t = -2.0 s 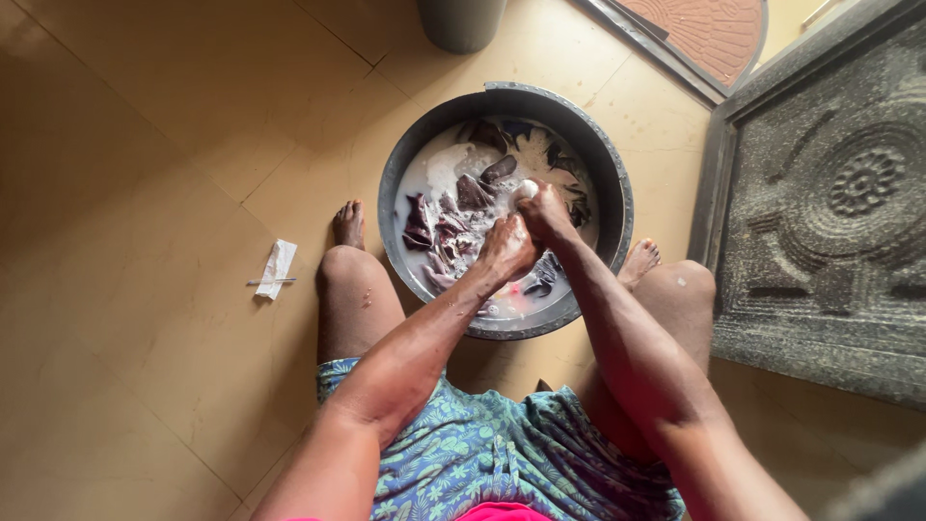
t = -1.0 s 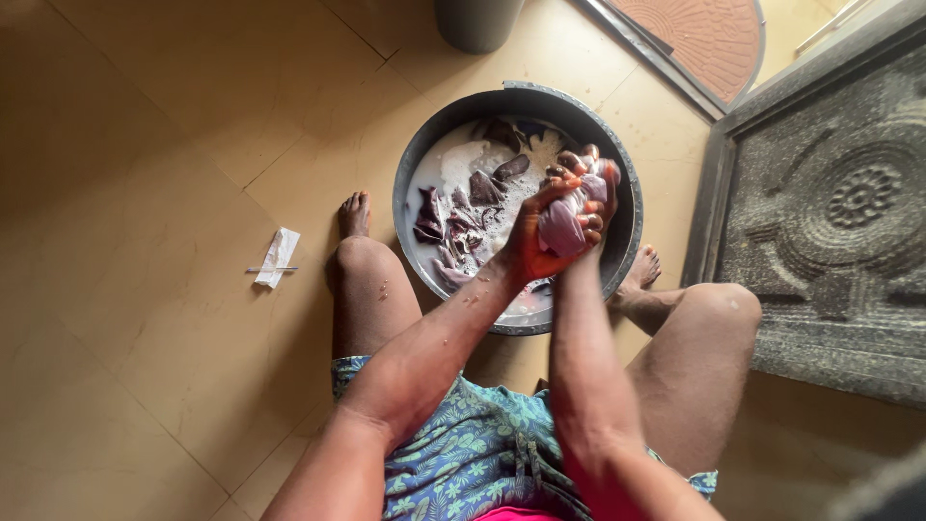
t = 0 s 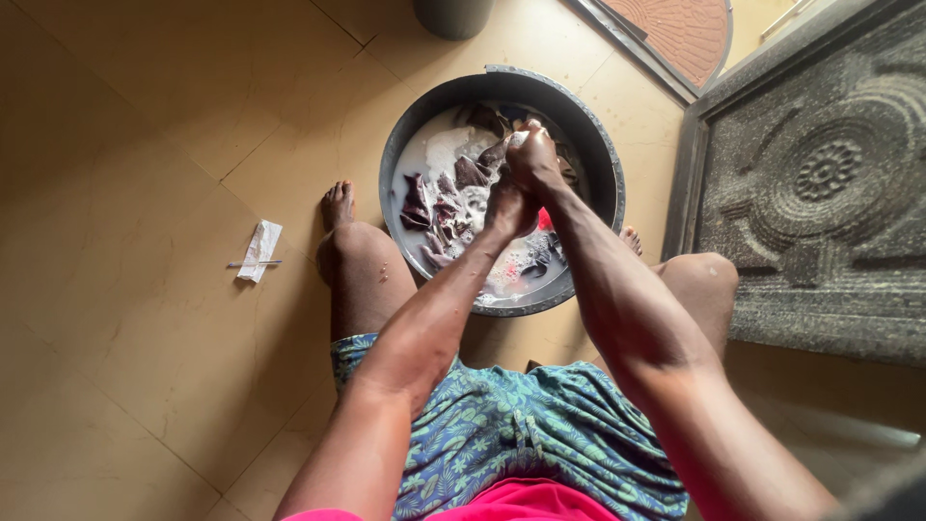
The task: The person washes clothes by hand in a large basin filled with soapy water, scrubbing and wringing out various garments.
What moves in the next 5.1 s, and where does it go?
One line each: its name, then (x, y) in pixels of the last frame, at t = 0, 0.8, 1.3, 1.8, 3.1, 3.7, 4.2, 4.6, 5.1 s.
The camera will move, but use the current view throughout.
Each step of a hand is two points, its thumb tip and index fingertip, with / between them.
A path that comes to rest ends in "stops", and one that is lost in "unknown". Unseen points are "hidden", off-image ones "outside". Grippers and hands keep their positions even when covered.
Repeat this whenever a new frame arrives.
lilac and white garment: (521, 174) (506, 221) (530, 211) (548, 203) (515, 213) (507, 216) (505, 208) (500, 128) outside
left hand: (542, 190)/(535, 192) (548, 193)/(545, 210) (548, 171)/(569, 199) (560, 174)/(564, 174) (532, 226)/(515, 225) (519, 217)/(502, 210) (515, 175)/(501, 167) (477, 56)/(462, 59) (447, 50)/(437, 55)
right hand: (516, 146)/(519, 128) (488, 174)/(496, 180) (570, 154)/(518, 156) (586, 137)/(576, 113) (520, 166)/(517, 179) (518, 174)/(515, 183) (525, 193)/(511, 183) (525, 72)/(503, 82) (488, 44)/(480, 59)

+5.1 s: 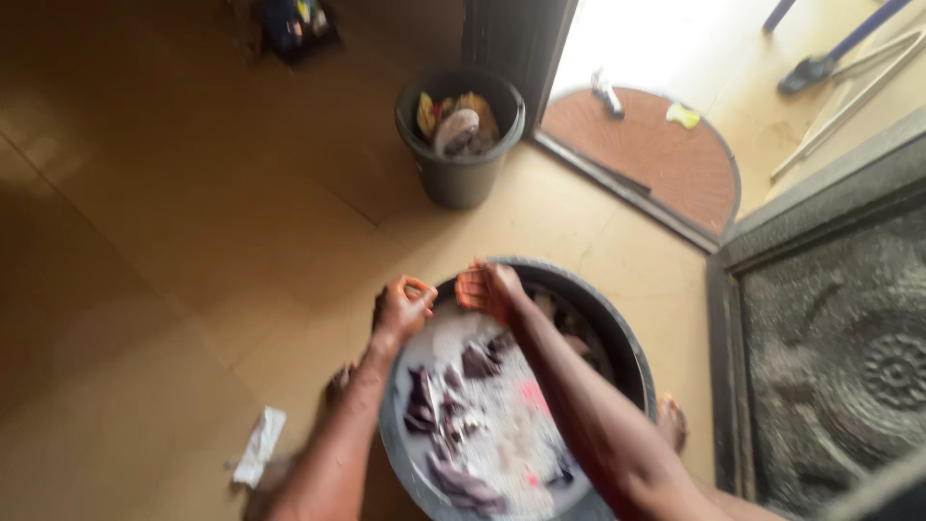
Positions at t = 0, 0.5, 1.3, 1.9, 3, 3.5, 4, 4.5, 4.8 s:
dark underwear with neon yellow panels: hidden hidden hidden (457, 452) (529, 480) (500, 460) (489, 437) (496, 442) (510, 426)
left hand: (435, 290)/(425, 291) (493, 370)/(478, 357) (454, 435)/(435, 408) (473, 396)/(455, 373) (512, 450)/(499, 413) (514, 445)/(491, 438) (430, 393)/(433, 396) (436, 405)/(463, 392) (474, 393)/(477, 386)
right hand: (481, 259)/(474, 271) (593, 476)/(576, 474) (508, 467)/(523, 450) (463, 460)/(464, 451) (569, 479)/(565, 473) (515, 466)/(514, 427) (556, 426)/(541, 417) (573, 421)/(559, 410) (578, 420)/(555, 405)

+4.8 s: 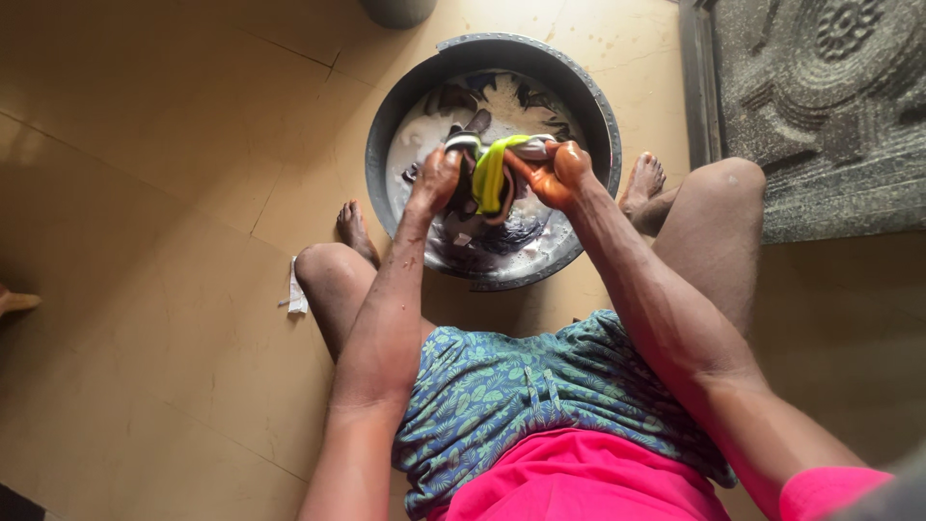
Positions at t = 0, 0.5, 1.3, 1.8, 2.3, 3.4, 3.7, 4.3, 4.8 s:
dark underwear with neon yellow panels: (492, 174) (486, 172) (473, 156) (480, 145) (501, 167) (498, 164) (490, 166) (506, 164) (494, 160)
left hand: (452, 150)/(459, 154) (443, 146)/(482, 162) (422, 103)/(477, 113) (422, 116)/(449, 113) (512, 155)/(511, 135) (504, 150)/(503, 134) (500, 154)/(494, 131) (515, 166)/(513, 142) (465, 167)/(462, 139)
right hand: (548, 145)/(526, 140) (511, 159)/(497, 158) (514, 179)/(500, 180) (499, 185)/(486, 186) (538, 164)/(546, 156) (535, 138)/(515, 158) (522, 162)/(514, 173) (516, 168)/(509, 180) (560, 131)/(569, 108)

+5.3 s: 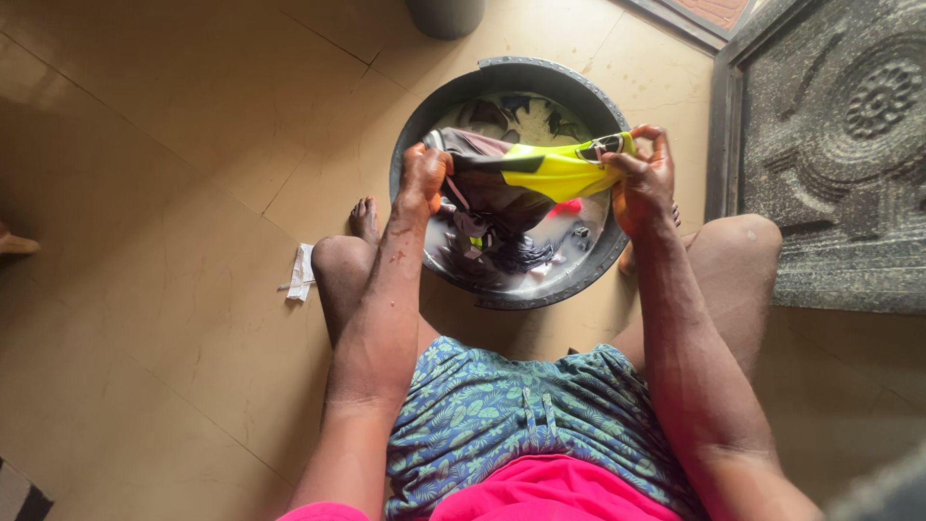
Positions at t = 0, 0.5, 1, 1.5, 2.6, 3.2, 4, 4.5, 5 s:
dark underwear with neon yellow panels: (515, 179) (501, 191) (508, 197) (521, 210) (521, 205) (514, 206) (513, 212) (509, 206) (517, 205)
left hand: (448, 164)/(443, 155) (449, 162)/(444, 153) (516, 187)/(517, 156) (514, 212)/(518, 182) (529, 173)/(530, 187) (494, 179)/(486, 165) (523, 180)/(524, 188) (487, 196)/(491, 177) (486, 176)/(495, 181)
right hand: (610, 158)/(636, 129) (592, 173)/(593, 158) (519, 213)/(518, 192) (529, 198)/(520, 187) (524, 215)/(523, 199) (530, 182)/(511, 195) (521, 224)/(518, 218) (521, 192)/(516, 195) (551, 179)/(543, 183)

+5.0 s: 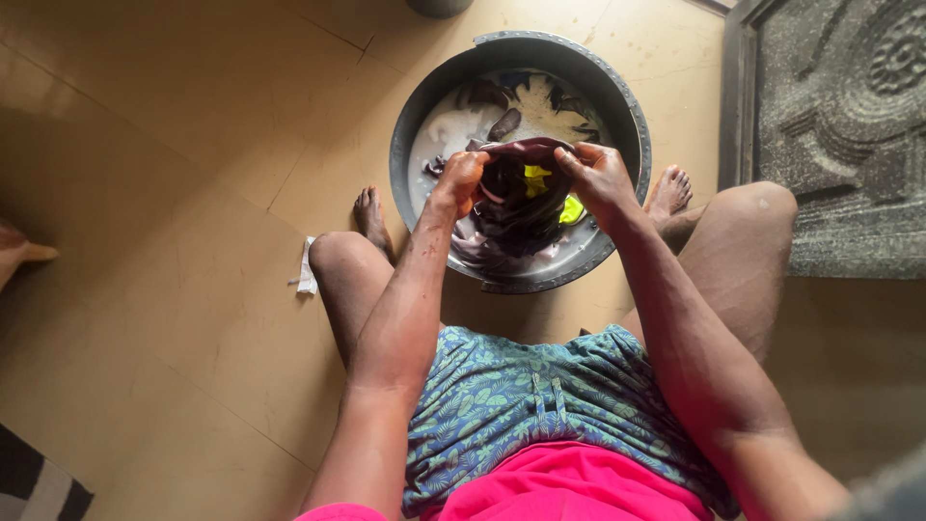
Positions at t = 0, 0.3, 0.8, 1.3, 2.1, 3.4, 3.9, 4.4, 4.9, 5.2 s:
dark underwear with neon yellow panels: (522, 185) (511, 201) (518, 187) (502, 188) (532, 187) (509, 158) (496, 175) (496, 169) (499, 172) (511, 197)
left hand: (489, 156)/(499, 160) (509, 151)/(517, 161) (518, 163)/(533, 159) (502, 190)/(490, 151) (530, 184)/(546, 164) (406, 124)/(407, 121) (413, 127)/(417, 123) (402, 123)/(403, 126) (409, 131)/(410, 132) (497, 160)/(500, 150)
right hand: (557, 155)/(548, 160) (541, 171)/(536, 171) (516, 189)/(520, 178) (528, 181)/(516, 173) (505, 221)/(498, 222) (623, 133)/(643, 110) (584, 147)/(575, 140) (600, 147)/(600, 138) (614, 147)/(602, 141) (524, 185)/(529, 170)

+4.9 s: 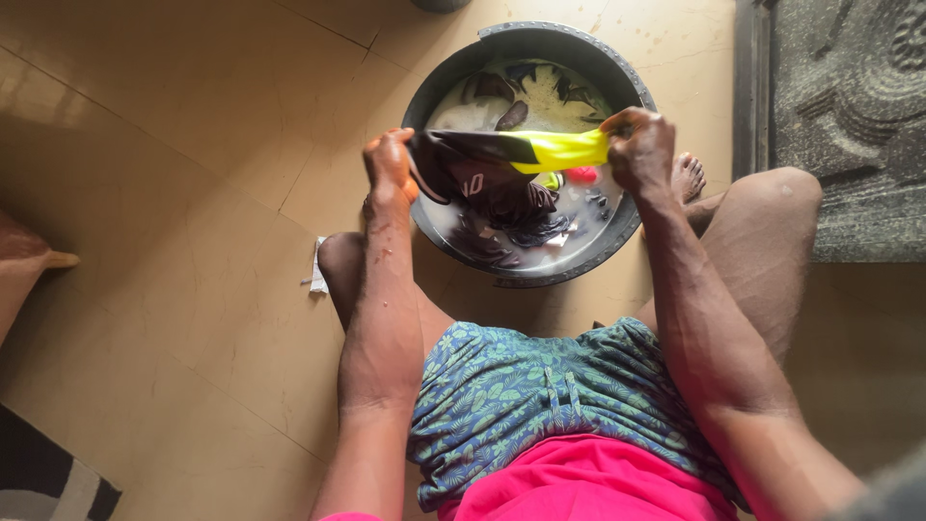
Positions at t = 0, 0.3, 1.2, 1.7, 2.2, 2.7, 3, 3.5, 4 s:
dark underwear with neon yellow panels: (499, 166) (512, 191) (521, 188) stops
left hand: (407, 131)/(408, 131) (496, 154)/(498, 144) (485, 197)/(481, 195) (481, 155)/(481, 145) (436, 143)/(431, 137) (418, 138)/(420, 133) (434, 134)/(440, 126) (425, 142)/(423, 138) (437, 166)/(432, 160)
right hand: (615, 134)/(602, 129) (524, 179)/(528, 163) (556, 154)/(559, 134) (574, 153)/(574, 131) (620, 135)/(612, 129) (611, 128)/(586, 129) (601, 141)/(584, 138) (599, 145)/(580, 140) (607, 126)/(593, 119)

